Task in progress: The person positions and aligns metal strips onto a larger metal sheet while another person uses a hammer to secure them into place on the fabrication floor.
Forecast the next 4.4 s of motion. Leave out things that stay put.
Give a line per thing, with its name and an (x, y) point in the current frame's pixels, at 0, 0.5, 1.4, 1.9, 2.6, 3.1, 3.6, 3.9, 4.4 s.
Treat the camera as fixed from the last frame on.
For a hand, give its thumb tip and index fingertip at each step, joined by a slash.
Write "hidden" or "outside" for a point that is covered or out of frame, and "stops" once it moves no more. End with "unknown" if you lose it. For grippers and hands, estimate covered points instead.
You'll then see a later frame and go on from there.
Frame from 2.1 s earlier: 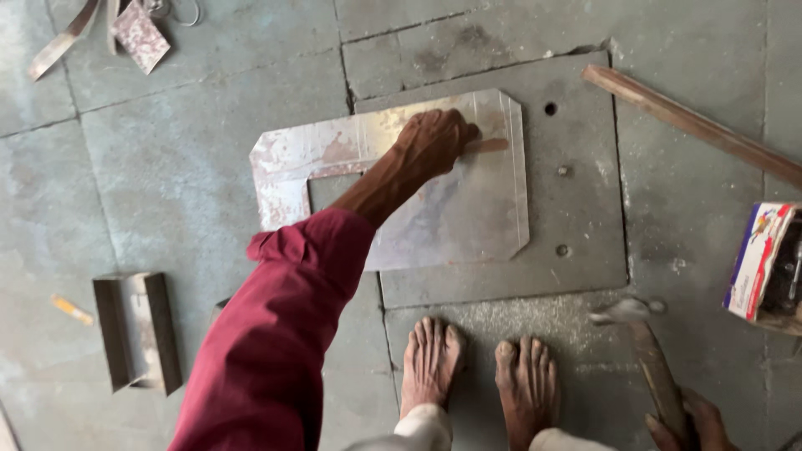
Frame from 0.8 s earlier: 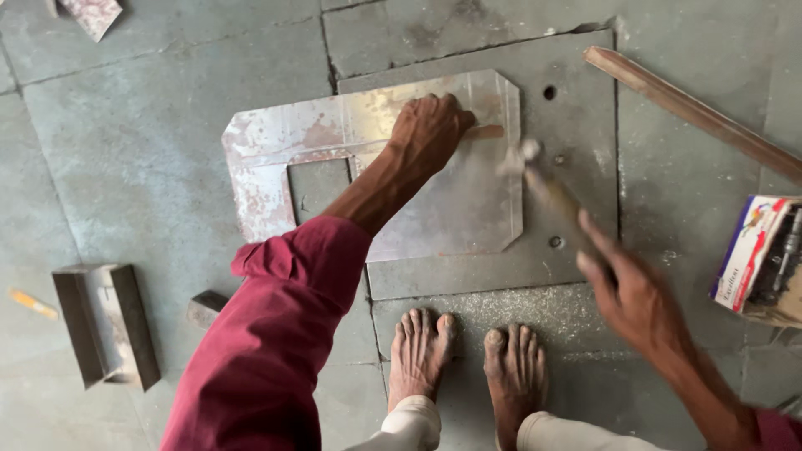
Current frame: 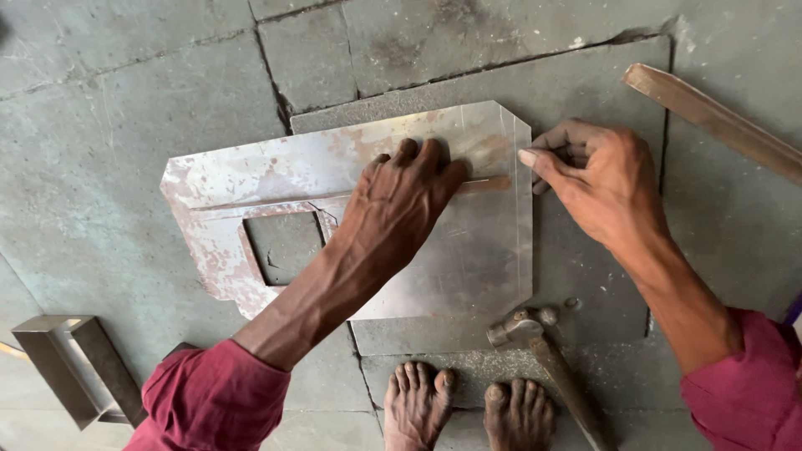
ball-peen hammer with dark handle: (559, 373) (559, 373) (572, 380) (601, 248) (592, 242) (578, 328) (559, 391) stops
small metal nut: (578, 235) (578, 235) (578, 235) (578, 235) (578, 235) (578, 235) (551, 207) (535, 192) (516, 185)
left hand: (436, 181)/(456, 168) (441, 167)/(457, 157) (459, 167)/(457, 163) (463, 165)/(460, 160) (469, 164)/(470, 159) (451, 168)/(464, 162) (437, 187)/(453, 176) (439, 188)/(455, 169) (447, 172)/(458, 167)
right hand: (530, 156)/(539, 154) (538, 142)/(543, 139) (571, 406)/(586, 360) (605, 287)/(605, 245) (590, 290)/(593, 252) (581, 367)/(592, 311) (569, 227)/(570, 211) (535, 202)/(541, 186) (517, 195)/(532, 182)

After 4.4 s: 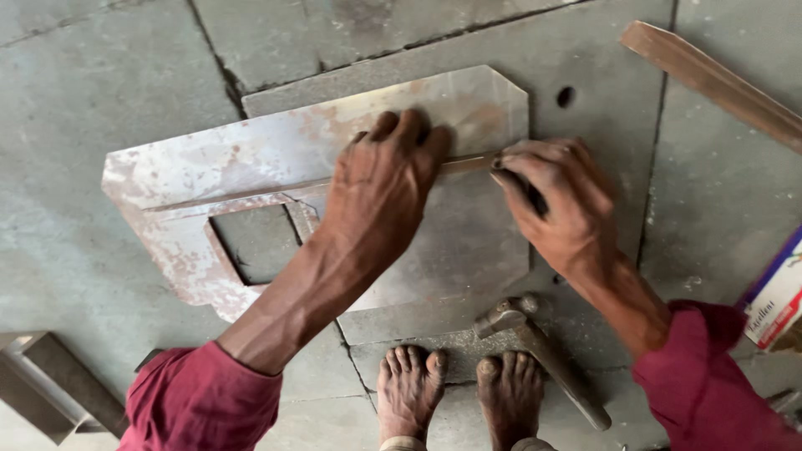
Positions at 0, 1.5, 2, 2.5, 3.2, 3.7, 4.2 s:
metal sheet with square cutout: (328, 198) (347, 244) (346, 222) (340, 214) (337, 239) (340, 239) (329, 215)
narrow metal strip: (323, 185) (336, 221) (333, 194) (325, 184) (323, 212) (329, 211) (309, 186)
large hammer with yellow-collared handle: hidden hidden (613, 338) (599, 302) (639, 393) (639, 393) (689, 312)
small metal nut: (497, 163) hidden (515, 170) (520, 163) (527, 153) (477, 278) (477, 278)
left hand: (420, 155)/(431, 148) (419, 185)/(428, 184) (436, 163)/(437, 165) (433, 177)/(434, 162) (428, 186)/(425, 181) (430, 185)/(431, 178) (418, 156)/(420, 148)
right hand: (499, 174)/(516, 159) (549, 391)/(563, 369) (633, 376)/(629, 373) (604, 311)/(646, 288) (517, 262)/(538, 228) (543, 261)/(584, 230) (626, 354)/(644, 339)

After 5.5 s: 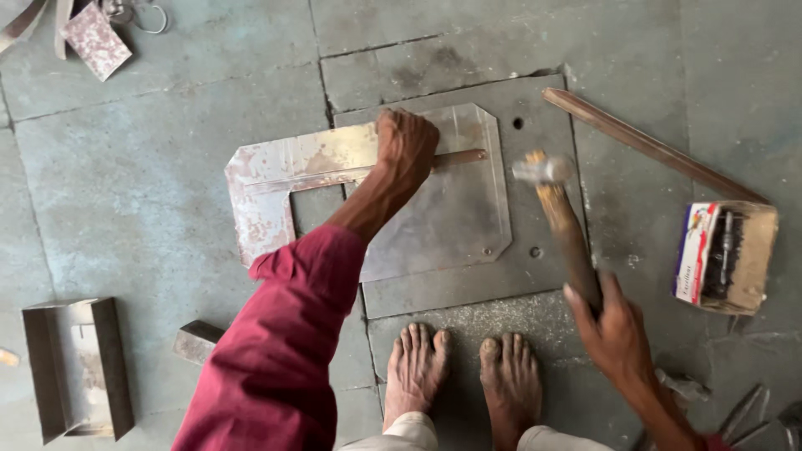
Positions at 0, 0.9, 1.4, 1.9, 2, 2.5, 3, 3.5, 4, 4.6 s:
metal sheet with square cutout: (370, 198) (360, 210) (366, 210) (358, 203) (363, 199) (355, 210) (339, 201) (339, 173) (338, 184) (348, 206)
narrow metal strip: (366, 172) (355, 180) (363, 182) (356, 175) (358, 171) (348, 184) (337, 176) (343, 156) (343, 169) (356, 181)
large hammer with yellow-collared handle: (570, 244) (706, 159) (545, 246) (727, 245) (544, 232) (584, 318) (540, 82) (556, 127) (584, 157) (544, 199)
left hand: (431, 159)/(424, 142) (419, 167)/(415, 160) (422, 167)/(424, 154) (422, 168)/(419, 166) (421, 170)/(419, 170) (421, 170)/(417, 161) (434, 168)/(427, 149) (433, 165)/(429, 156) (434, 194)/(431, 181) (439, 216)/(432, 192)
right hand: (574, 296)/(587, 288) (587, 266)/(610, 245) (559, 293)/(580, 265) (551, 280)/(567, 271) (550, 285)/(564, 276) (571, 360)/(567, 358) (541, 105)/(519, 82) (572, 142)/(548, 127) (573, 181)/(560, 158) (546, 214)/(529, 191)

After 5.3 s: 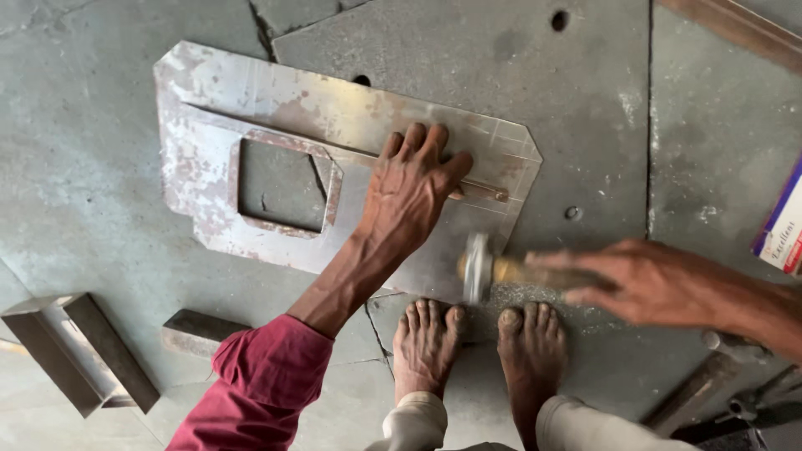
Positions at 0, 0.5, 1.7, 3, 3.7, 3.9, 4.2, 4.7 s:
metal sheet with square cutout: (341, 175) (333, 187) (324, 171) (263, 90) (279, 104) (275, 99) (280, 88) (274, 91)
narrow metal strip: (343, 150) (339, 165) (332, 147) hidden (299, 160) (300, 156) (301, 148) (298, 147)
large hammer with yellow-collared handle: (570, 278) (635, 198) (624, 186) (604, 299) (604, 299) (604, 299) (604, 299) (610, 285)
left hand: (458, 184)/(457, 162) (464, 203)/(454, 175) (435, 183)/(451, 178) (414, 286)/(413, 263) (375, 164)/(353, 136) (381, 130)/(364, 113) (388, 133)/(367, 105) (386, 136)/(364, 110)
right hand: (570, 300)/(535, 257) (636, 227)/(622, 173) (616, 198)/(598, 163) (599, 261)/(612, 247) (503, 303)/(513, 294) (504, 304)/(513, 298) (503, 298)/(513, 295) (600, 290)/(623, 253)

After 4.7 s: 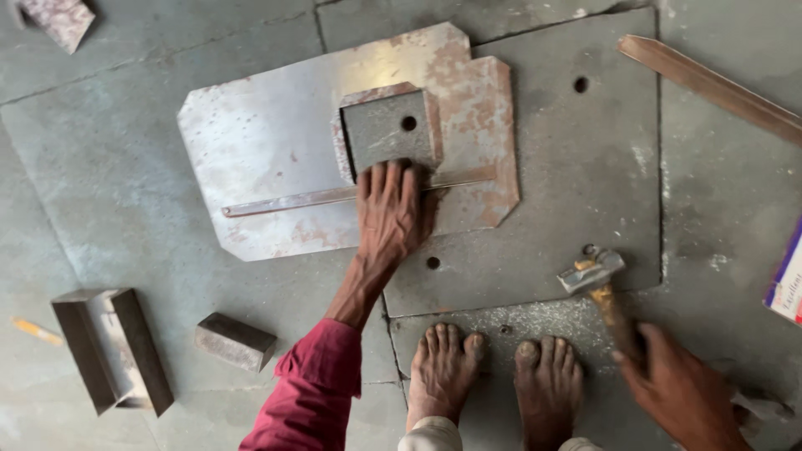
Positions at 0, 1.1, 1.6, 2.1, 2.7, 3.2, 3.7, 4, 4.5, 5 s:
metal sheet with square cutout: (351, 147) (337, 168) (341, 166) (365, 190) (368, 240) (388, 229) (389, 237) (377, 228) (386, 250) (359, 248)
narrow metal strip: (361, 193) (347, 215) (349, 212) (376, 235) (398, 251) (419, 241) (419, 247) (400, 238) (411, 249) (385, 262)
large hammer with yellow-collared handle: (630, 348) (601, 336) (601, 336) (601, 336) (585, 321) (483, 274) (534, 253) (453, 255) (533, 281) (678, 362)
left hand: (435, 192)/(421, 169) (428, 221)/(405, 202) (447, 210)/(416, 192) (468, 217)/(442, 194) (315, 182)/(277, 182) (315, 182)/(310, 192) (318, 175)/(309, 188) (331, 167)/(322, 178) (338, 184)/(335, 187) (415, 213)/(405, 197)
right hand: (620, 355)/(642, 321) (581, 208)/(577, 194) (505, 344)/(523, 332) (525, 354)/(535, 348) (560, 321)/(556, 268) (454, 270)/(473, 252) (518, 251)/(553, 217) (453, 251)/(499, 210) (515, 285)/(538, 239) (538, 374)/(546, 360)

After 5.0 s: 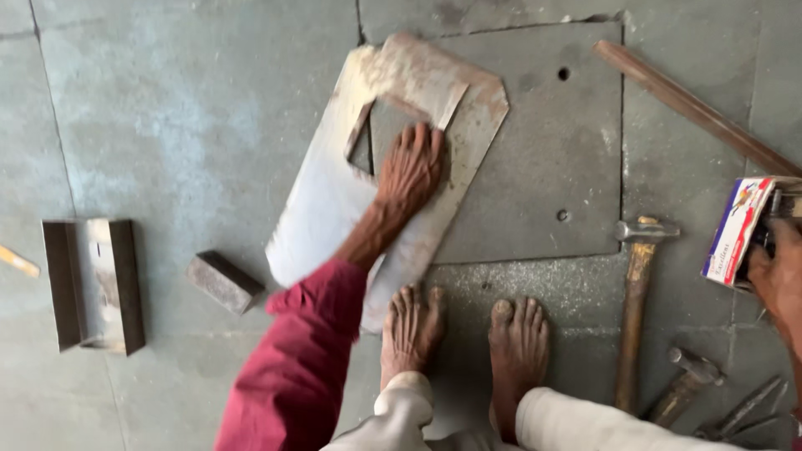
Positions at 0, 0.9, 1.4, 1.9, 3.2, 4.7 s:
metal sheet with square cutout: (386, 178) (388, 77) (396, 76) (406, 84) (405, 101) (401, 97)
narrow metal strip: (407, 194) (376, 112) (395, 125) (406, 127) (404, 138) (404, 133)
large hammer with yellow-collared handle: (633, 313) (633, 313) (633, 313) (633, 313) (614, 160) (603, 178)
left hand: (442, 151)/(434, 136) (446, 150)/(431, 125) (473, 134)/(446, 120) (483, 139)/(464, 121) (481, 148)/(468, 124) (480, 152)/(466, 130)
right hand: (534, 315)/(542, 305) (579, 268)/(579, 258) (543, 144)/(538, 153) (563, 171)/(580, 184) (586, 166)/(600, 120) (595, 190)/(592, 147)

